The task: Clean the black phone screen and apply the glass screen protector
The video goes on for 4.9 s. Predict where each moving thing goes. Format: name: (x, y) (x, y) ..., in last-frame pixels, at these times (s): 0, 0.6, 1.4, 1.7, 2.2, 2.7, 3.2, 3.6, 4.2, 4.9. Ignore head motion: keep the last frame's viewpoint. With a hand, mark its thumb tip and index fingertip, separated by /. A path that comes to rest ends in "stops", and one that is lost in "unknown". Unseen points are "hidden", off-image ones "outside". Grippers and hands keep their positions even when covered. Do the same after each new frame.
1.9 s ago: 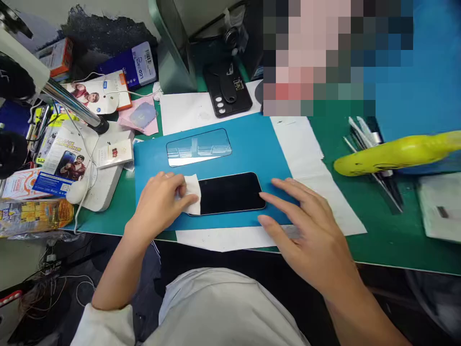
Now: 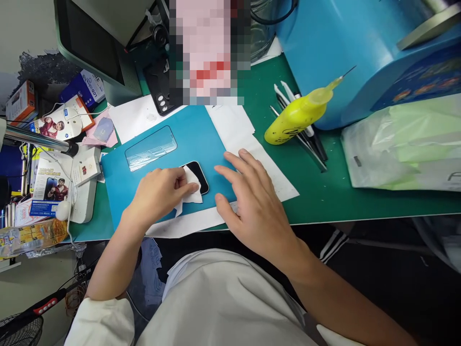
white cleaning wipe: (191, 186) (185, 187) (198, 168) (150, 179) (144, 202) (147, 202) (149, 199) (149, 200) (144, 205) (158, 204)
left hand: (199, 184)/(183, 195) (189, 188)/(173, 199) (195, 162)/(189, 173) (156, 175)/(146, 185) (146, 197)/(136, 207) (152, 196)/(139, 207) (152, 196)/(138, 206) (153, 194)/(134, 203) (148, 199)/(134, 210) (157, 199)/(145, 212)
right hand: (221, 194)/(213, 170) (213, 194)/(207, 172) (208, 195)/(204, 173) (209, 196)/(206, 173) (208, 201)/(201, 172) (207, 200)/(202, 173) (207, 200)/(203, 172) (208, 199)/(201, 172) (208, 201)/(199, 171) (208, 200)/(203, 174)

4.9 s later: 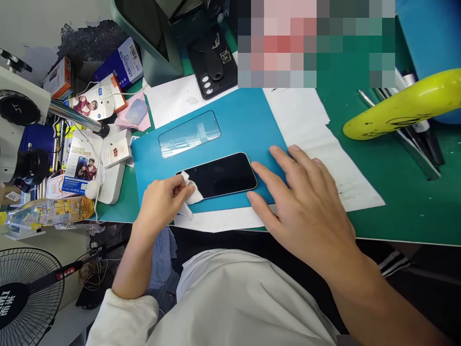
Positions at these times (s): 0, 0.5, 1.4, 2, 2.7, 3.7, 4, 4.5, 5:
white cleaning wipe: (189, 192) (189, 194) (183, 201) (183, 196) (185, 190) (189, 170) (185, 173) (186, 176) (197, 170)
left hand: (189, 187)/(176, 199) (191, 187)/(177, 200) (182, 196)/(170, 211) (178, 205)/(184, 198) (180, 206)/(184, 189) (192, 191)/(196, 172) (188, 195)/(193, 172) (191, 199)/(195, 172) (212, 191)/(215, 168)
right hand: (251, 194)/(250, 164) (252, 194)/(249, 163) (249, 221)/(228, 208) (197, 216)/(192, 204) (197, 205)/(190, 187) (209, 182)/(200, 176) (210, 190)/(195, 177) (213, 191)/(196, 176) (225, 178)/(222, 170)

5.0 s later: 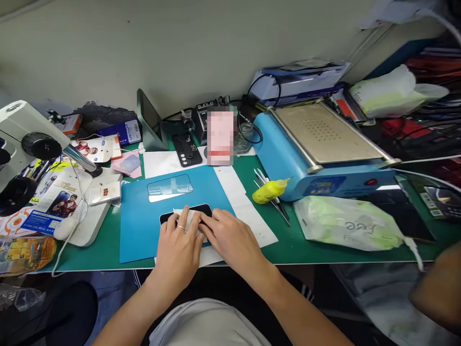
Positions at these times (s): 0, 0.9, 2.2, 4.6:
white cleaning wipe: (184, 213) (203, 210) (204, 207) (193, 217)
left hand: (196, 231)/(198, 213) (203, 232)/(213, 222) (229, 245)/(217, 212) (193, 233)/(199, 209)
right hand: (205, 222)/(201, 216) (213, 231)/(203, 227) (218, 235)/(205, 225) (211, 307)/(179, 306)

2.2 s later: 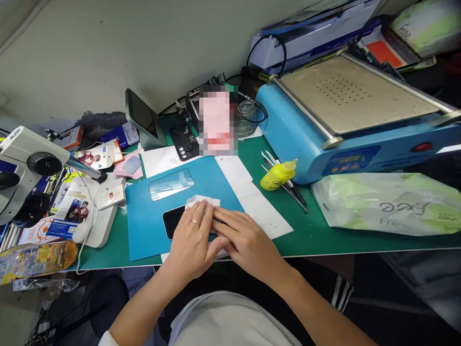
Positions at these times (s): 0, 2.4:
white cleaning wipe: (203, 203) (194, 214)
left hand: (231, 240)/(217, 207) (196, 229)/(199, 205)
right hand: (220, 230)/(205, 220) (189, 310)/(140, 314)

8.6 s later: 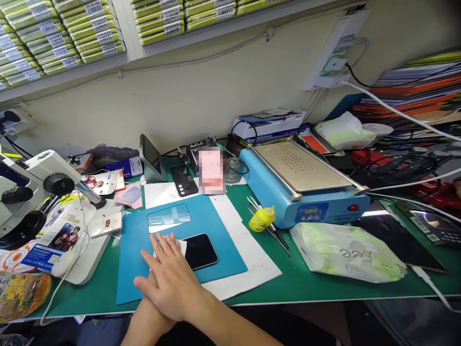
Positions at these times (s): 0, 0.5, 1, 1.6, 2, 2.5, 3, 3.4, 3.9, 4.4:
white cleaning wipe: (181, 248) (193, 249) (206, 241) (198, 252) (203, 253) (188, 251) (183, 263) (182, 265) (178, 261) (171, 252)
right hand: (134, 276)/(141, 249) (159, 270)/(159, 242) (172, 261)/(173, 235) (207, 276)/(204, 237) (198, 295)/(198, 245) (178, 305)/(182, 245) (177, 308)/(174, 260) (177, 289)/(178, 261) (175, 278)/(174, 260) (170, 260)/(168, 252)

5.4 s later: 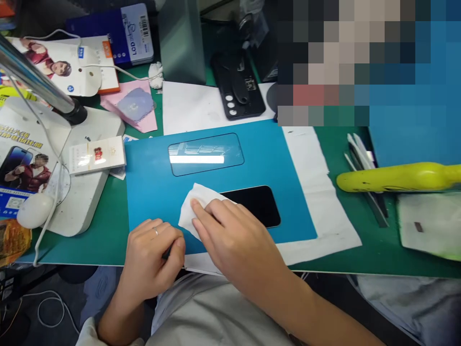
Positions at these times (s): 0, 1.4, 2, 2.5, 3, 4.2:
white cleaning wipe: (201, 208) (250, 215) (256, 224) (242, 225) (239, 219) (225, 211)
right hand: (195, 219)/(191, 204) (236, 248)/(228, 227) (243, 247)/(234, 231) (238, 241)/(227, 228) (234, 241)/(221, 225) (230, 214)/(224, 200)

